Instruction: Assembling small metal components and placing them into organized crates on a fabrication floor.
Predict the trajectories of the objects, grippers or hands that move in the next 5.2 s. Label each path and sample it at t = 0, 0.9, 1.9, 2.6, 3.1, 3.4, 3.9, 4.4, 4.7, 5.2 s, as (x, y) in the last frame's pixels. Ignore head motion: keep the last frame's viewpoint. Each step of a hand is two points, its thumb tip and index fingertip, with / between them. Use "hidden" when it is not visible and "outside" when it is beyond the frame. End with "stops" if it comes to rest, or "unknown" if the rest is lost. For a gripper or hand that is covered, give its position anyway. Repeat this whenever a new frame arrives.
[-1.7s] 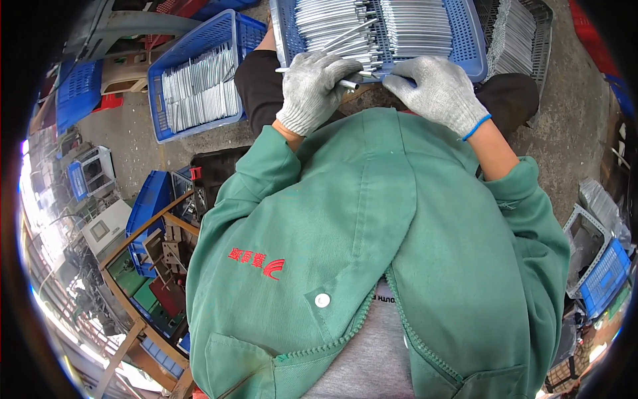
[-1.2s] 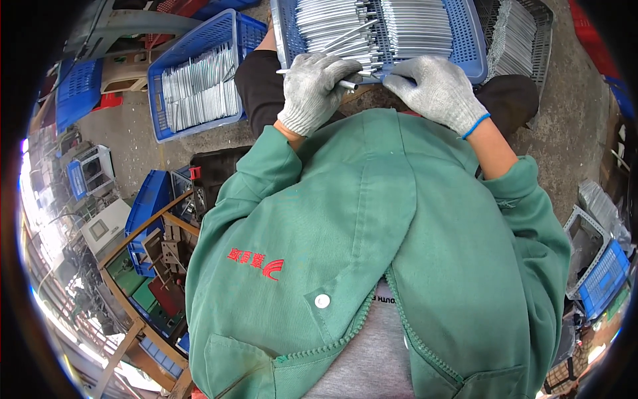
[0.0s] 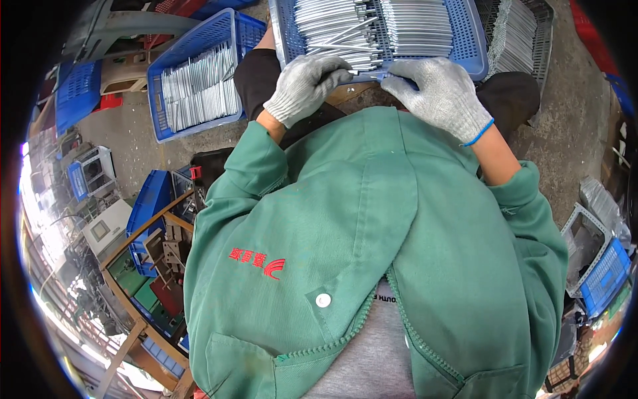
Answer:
blue-handled deburring tool: (382, 74) (384, 71) (381, 63) (439, 83) (451, 83) (447, 81) (445, 74) (446, 70) (448, 70) (427, 83)
silver metal tube: (329, 71) (320, 71) (324, 64) (349, 34) hidden hidden hidden hidden hidden hidden
bundle of silver metal tubes: hidden hidden hidden (422, 57) (422, 57) (422, 57) (428, 62) (437, 62) (442, 64) outside
left hand: (347, 77)/(346, 70) (359, 80)/(356, 70) (350, 72)/(353, 59) (363, 48)/(361, 39) (377, 34)/(377, 20) (381, 52)/(389, 38) (428, 66)/(417, 55) (444, 75)/(434, 69) (444, 78)/(445, 67) outside/(413, 2)
right hand: (392, 81)/(401, 84) (393, 74)/(400, 72) (386, 68)/(395, 71) (441, 89)/(447, 89) (456, 91)/(455, 94) (451, 88)/(449, 90) (448, 81)/(445, 79) (449, 78)/(446, 75) (449, 77)/(446, 73) (429, 90)/(435, 81)

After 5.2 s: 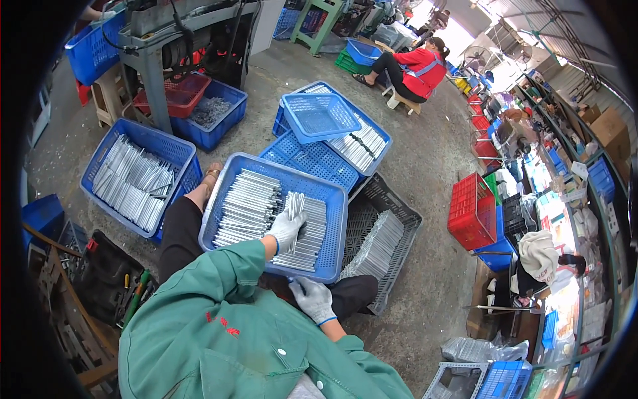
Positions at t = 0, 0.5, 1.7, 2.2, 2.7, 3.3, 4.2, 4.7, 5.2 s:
blue-handled deburring tool: (292, 279) hidden (181, 233) (189, 255) (190, 259) (187, 262) (195, 259) stops
bundle of silver metal tubes: (293, 215) (281, 229) (144, 246) (148, 258) (151, 264) (152, 268) (156, 258) (159, 263) (160, 262)
left hand: (305, 215)/(305, 220) (299, 237)/(305, 236) (149, 266)/(158, 247) (157, 273)/(162, 255) (156, 275)/(161, 257) (154, 277)/(160, 258) (165, 271)/(166, 266) (160, 275)/(164, 272) (161, 274)/(160, 269)
right hand: (293, 284)/(298, 279) (263, 276)/(275, 276) (183, 230)/(192, 229) (196, 253)/(202, 250) (195, 255)/(200, 255) (193, 262)/(196, 260) (199, 259)/(205, 259) (199, 259)/(204, 256) (200, 258)/(210, 259)

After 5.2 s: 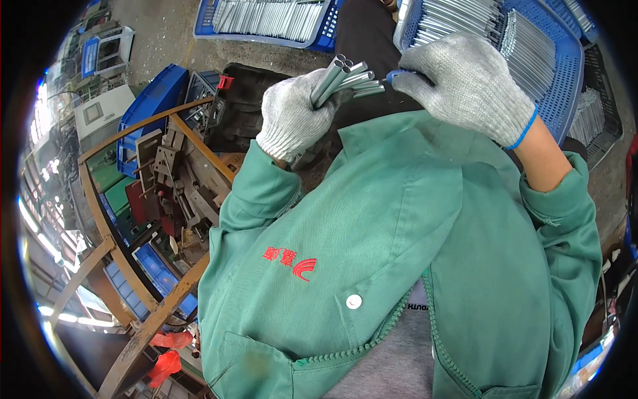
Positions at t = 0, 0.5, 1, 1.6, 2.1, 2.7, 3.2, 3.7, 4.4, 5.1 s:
blue-handled deburring tool: (395, 77) (395, 78) (393, 79) (442, 52) (521, 51) (462, 68) (437, 72) (435, 75) (434, 86) (524, 71)
bundle of silver metal tubes: (333, 84) (333, 83) (329, 84) (368, 57) (444, 48) (360, 47) (354, 66) (355, 82) (360, 83) (437, 50)
left hand: (331, 97)/(331, 90) (332, 94)/(335, 74) (328, 96)/(333, 76) (371, 68)/(372, 56) (441, 52)/(443, 47) (372, 62)/(381, 43) (354, 79)/(368, 65) (362, 87)/(374, 67) (367, 85)/(380, 67) (429, 52)/(440, 41)
right hand: (409, 76)/(424, 77) (408, 76)/(416, 72) (405, 81)/(413, 77) (453, 56)/(455, 52) (524, 58)/(520, 57) (475, 75)/(477, 66) (448, 82)/(451, 74) (448, 83)/(452, 78) (447, 92)/(448, 90) (524, 82)/(521, 77)

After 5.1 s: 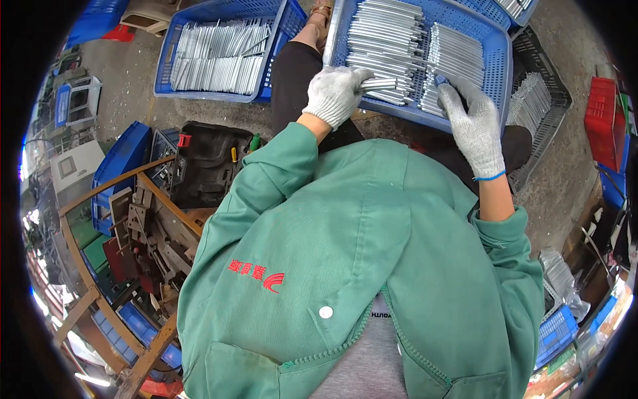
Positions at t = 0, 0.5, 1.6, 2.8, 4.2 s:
blue-handled deburring tool: (441, 81) (407, 103) (393, 111) (436, 84) (430, 61)
bundle of silver metal tubes: (364, 84) (333, 91) (332, 120) (364, 95) (341, 105)
left hand: (357, 87)/(365, 74) (338, 98)/(348, 85) (338, 117)/(352, 98) (359, 96)/(376, 82) (341, 111)/(346, 91)
right hand: (440, 91)/(440, 87) (413, 110)/(417, 106) (402, 115)/(408, 120) (427, 90)/(426, 93) (426, 74)/(424, 73)

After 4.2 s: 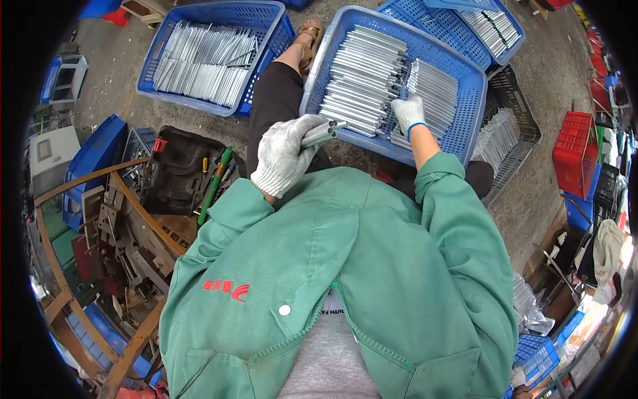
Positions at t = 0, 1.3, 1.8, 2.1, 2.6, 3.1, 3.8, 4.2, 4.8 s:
blue-handled deburring tool: (404, 94) (371, 148) (367, 150) (368, 144) (367, 147) (366, 149) (399, 136) (388, 139) (380, 143)
bundle of silver metal tubes: (315, 135) (303, 151) (307, 157) (311, 162) (312, 161) (311, 158) (338, 112) (327, 121) (326, 136)
left hand: (315, 141)/(322, 122) (311, 153)/(321, 138) (316, 156)/(324, 139) (317, 152)/(325, 135) (320, 149)/(324, 132) (324, 147)/(330, 131) (336, 111)/(349, 100) (330, 130)/(335, 114) (336, 143)/(342, 133)
right hand: (398, 106)/(396, 105) (375, 152)/(379, 144) (376, 154)/(380, 150) (378, 151)/(382, 143) (375, 153)/(382, 145) (368, 155)/(378, 151) (394, 141)/(402, 133) (390, 143)/(394, 140) (383, 146)/(390, 148)

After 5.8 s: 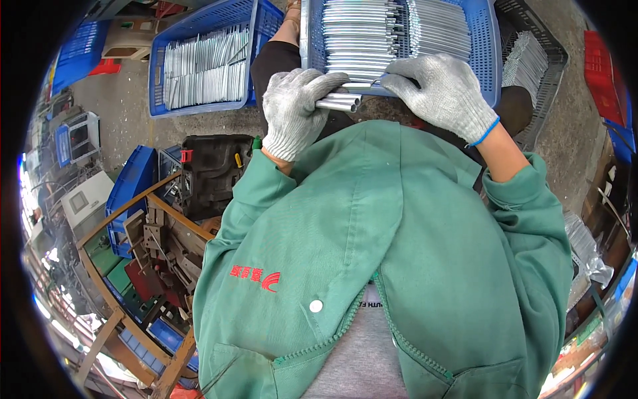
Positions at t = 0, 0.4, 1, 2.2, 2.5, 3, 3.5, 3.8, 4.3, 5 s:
blue-handled deburring tool: (386, 79) (385, 81) (400, 77) (389, 94) (384, 87) (388, 85) (399, 84) (393, 89) (390, 93) (385, 93)
bundle of silver metal tubes: (330, 100) (330, 97) (334, 83) (338, 101) (338, 101) (338, 97) (337, 98) (340, 107) stops
left hand: (341, 93)/(346, 78) (341, 92)/(342, 77) (347, 91)/(342, 85) (337, 105)/(347, 88) (337, 104)/(347, 88) (335, 101)/(340, 92) (337, 104)/(346, 89) (338, 111)/(346, 98) (336, 109)/(340, 105) (333, 112)/(341, 103)
right hand: (394, 83)/(400, 80) (390, 89)/(394, 84) (404, 84)/(408, 75) (395, 97)/(399, 91) (393, 88)/(400, 86) (396, 90)/(401, 86) (408, 92)/(413, 82) (402, 94)/(405, 82) (399, 97)/(406, 90) (397, 89)/(405, 87)

